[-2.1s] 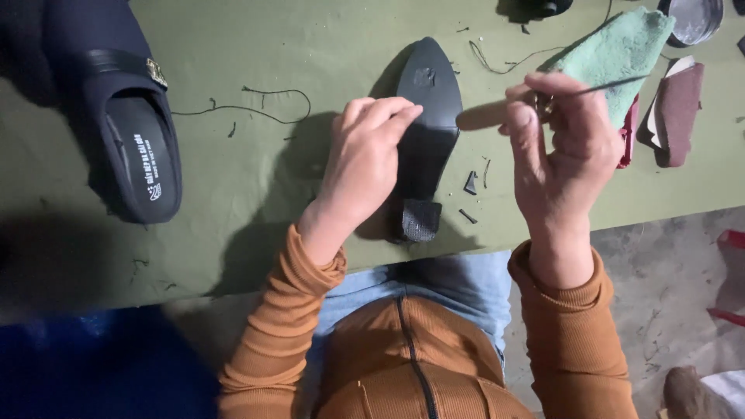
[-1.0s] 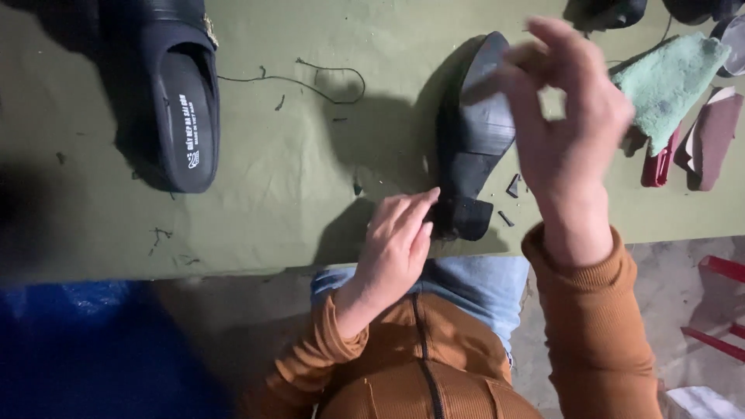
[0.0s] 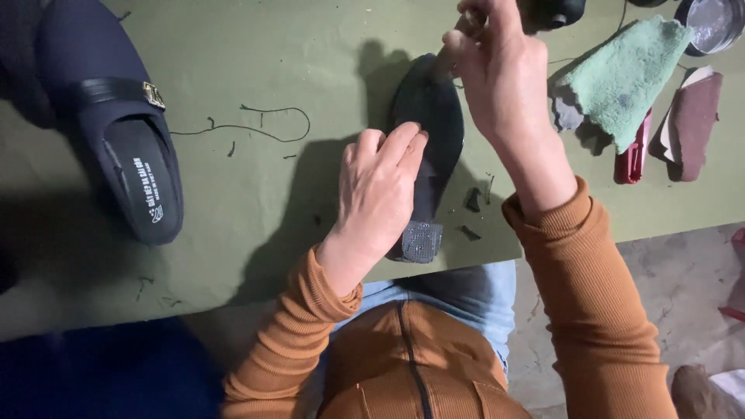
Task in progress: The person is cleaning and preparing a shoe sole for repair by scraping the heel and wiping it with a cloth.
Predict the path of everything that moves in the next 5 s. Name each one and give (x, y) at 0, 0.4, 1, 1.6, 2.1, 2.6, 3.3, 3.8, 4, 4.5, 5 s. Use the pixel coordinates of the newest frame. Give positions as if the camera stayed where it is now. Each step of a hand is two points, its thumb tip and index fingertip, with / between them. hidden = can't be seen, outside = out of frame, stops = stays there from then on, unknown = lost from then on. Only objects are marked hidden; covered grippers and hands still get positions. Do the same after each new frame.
wooden-handled awl: (460, 41) (487, 120) (442, 132) (549, 192) (576, 236) (563, 219) (535, 82) (484, 90) stops
green cloth: (623, 76) (623, 76) (623, 76) (623, 76) (623, 76) (623, 76) (623, 76) (623, 76) (623, 76) (659, 88) (425, 73)
left hand: (402, 152)/(422, 133) (406, 147)/(424, 136) (345, 230)/(361, 207) (387, 236)/(385, 205) (401, 160)/(421, 172) (437, 134)/(424, 159) (400, 173)/(421, 174) (366, 194)/(387, 176) (360, 213)/(372, 191) (420, 207)/(421, 173) (398, 183)/(422, 158)
right hand: (461, 38)/(469, 16) (469, 120)/(488, 104) (433, 128)/(454, 96) (570, 173)/(563, 161) (612, 211)/(566, 191) (580, 202)/(575, 164) (523, 91)/(550, 63) (613, 78)/(653, 72) (628, 81)/(682, 73) (700, 119)/(717, 84) (454, 78)/(427, 63)

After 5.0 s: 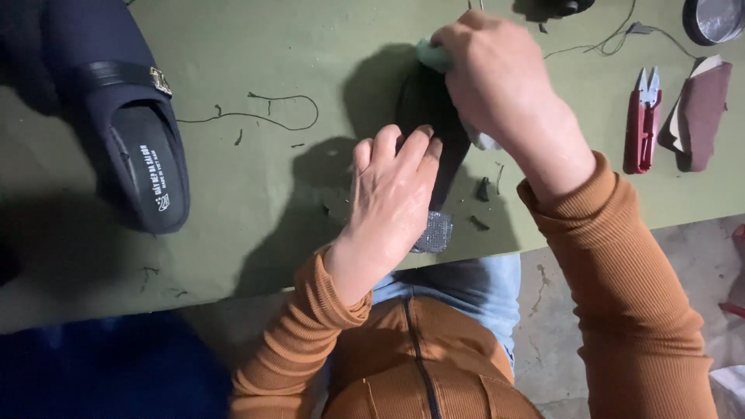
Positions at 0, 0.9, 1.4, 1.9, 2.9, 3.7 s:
green cloth: (436, 56) (475, 100) (592, 221) (619, 162) (521, 120) (565, 132)
left hand: (409, 167)/(433, 141) (416, 165)/(441, 144) (414, 162)/(440, 148) (361, 176)/(391, 152) (395, 158)/(420, 142) (401, 111)/(443, 72)
right hand: (467, 60)/(439, 45) (503, 110)/(478, 106) (620, 232)/(595, 191) (640, 129)/(644, 90) (554, 124)/(499, 106) (593, 144)/(556, 106)

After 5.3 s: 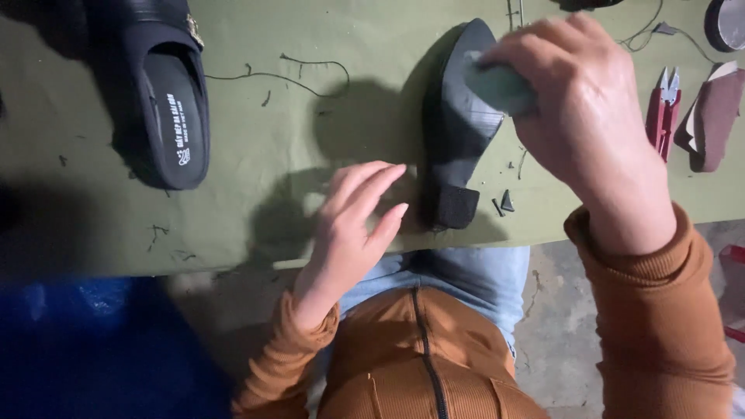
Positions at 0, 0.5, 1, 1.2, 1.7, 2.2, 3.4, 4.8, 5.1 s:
wooden-handled awl: (520, 21) (520, 21) (520, 21) (520, 21) (539, 47) (606, 26) (614, 62) (492, 3) outside
green cloth: (501, 87) (692, 109) (731, 67) (716, 49) (690, 41) stops
left hand: (399, 205)/(398, 172) (384, 256)/(354, 204) (467, 234)/(469, 177) (463, 224)/(465, 173) (467, 234)/(448, 168) (475, 135)/(489, 101) (467, 137)/(476, 111) (468, 154)/(479, 118) (465, 144)/(475, 119)
right hand: (526, 74)/(494, 61) (731, 78)/(741, 57) outside (744, 50)/outside (531, 68)/(551, 49) (582, 64)/(581, 37) (602, 56)/(610, 33) (476, 5)/outside outside

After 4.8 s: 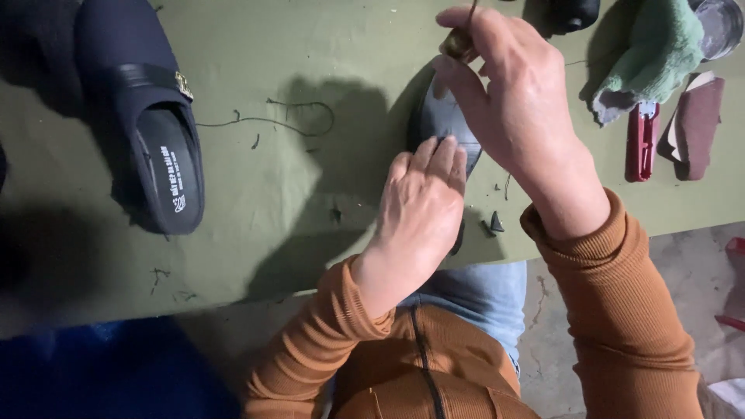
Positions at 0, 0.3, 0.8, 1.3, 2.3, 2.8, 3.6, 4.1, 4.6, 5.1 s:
wooden-handled awl: (456, 49) (457, 25) (548, 60) (545, 123) (531, 60) (590, 127) (540, 221) (551, 155) (518, 98) (530, 132)
black block-heeled shoe: (454, 140) (454, 140) (454, 140) (454, 140) (454, 140) (454, 140) (446, 157) (429, 152) stops
black rubber half sole: (445, 114) (445, 114) (445, 114) (445, 114) (445, 114) (445, 114) (445, 114) (432, 107) stops
left hand: (451, 182)/(459, 147) (447, 174)/(455, 148) (427, 149)/(458, 139) (427, 96)/(459, 92) (441, 147)/(451, 136) (409, 173)/(432, 153) (457, 249)/(428, 206) (428, 252)/(400, 208) (427, 251)/(403, 211) (428, 251)/(403, 214)
right hand: (442, 51)/(451, 24) (447, 29)/(458, 18) (553, 47)/(559, 28) (522, 129)/(532, 107) (520, 50)/(529, 37) (626, 91)/(614, 72) (523, 223)/(536, 200) (539, 174)/(543, 144) (526, 109)/(522, 97) (537, 140)/(530, 126)

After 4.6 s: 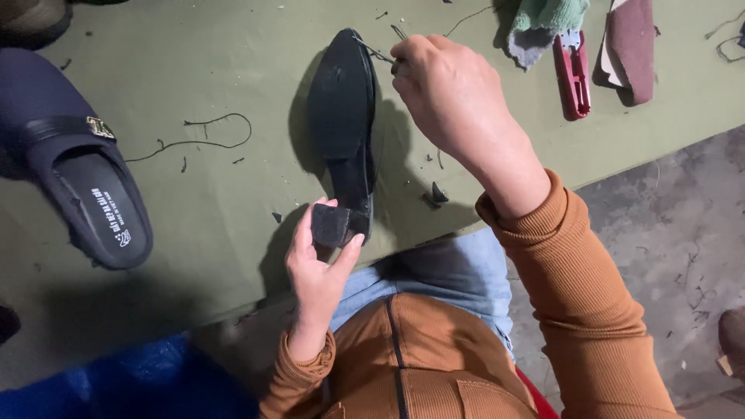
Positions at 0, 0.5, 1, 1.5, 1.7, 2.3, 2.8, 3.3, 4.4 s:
wooden-handled awl: (393, 64) (408, 95) (401, 76) (439, 176) (493, 163) (361, 95) (345, 43) (398, 106) (412, 93)
black block-heeled shoe: (343, 140) (344, 141) (345, 139) (349, 140) (361, 139) (382, 136) stops
black rubber half sole: (340, 94) (340, 96) (340, 95) (342, 94) (356, 97) (370, 93) (377, 90) stops
left hand: (357, 236)/(322, 202) (359, 236)/(322, 205) (358, 235)/(319, 204) (364, 234)/(327, 205) (382, 229)/(340, 203) (390, 230)/(355, 200) (380, 249)/(336, 198) (332, 105)/(345, 122) (331, 90)/(357, 102)
right hand: (407, 73)/(404, 61) (420, 101)/(415, 89) (413, 85)/(408, 75) (441, 189)/(440, 167) (492, 179)/(507, 119) (348, 90)/(365, 60) (346, 34)/(342, 8) (402, 110)/(404, 92) (400, 86)/(417, 75)

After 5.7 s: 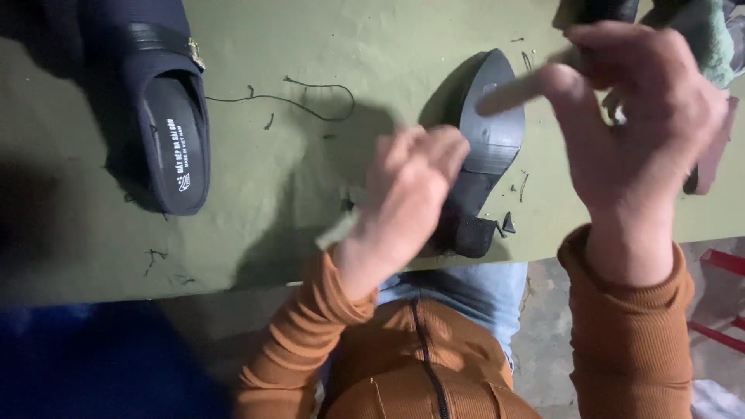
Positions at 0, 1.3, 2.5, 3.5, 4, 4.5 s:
wooden-handled awl: (541, 79) (573, 63) (663, 204) (627, 199) (593, 204) (583, 204)
black rubber half sole: (494, 114) (494, 114) (499, 101) (503, 99) (507, 97) (509, 98)
left hand: (440, 161)/(465, 137) (448, 199)/(459, 174) (493, 153)/(494, 156) (513, 84)/(494, 104) (512, 84)/(491, 107) (508, 82)/(498, 95)
right hand: (546, 65)/(575, 43) (608, 35)/(605, 55) (698, 196)/(681, 189) (654, 192)/(638, 187) (598, 201)/(586, 168) (584, 206)/(575, 168)

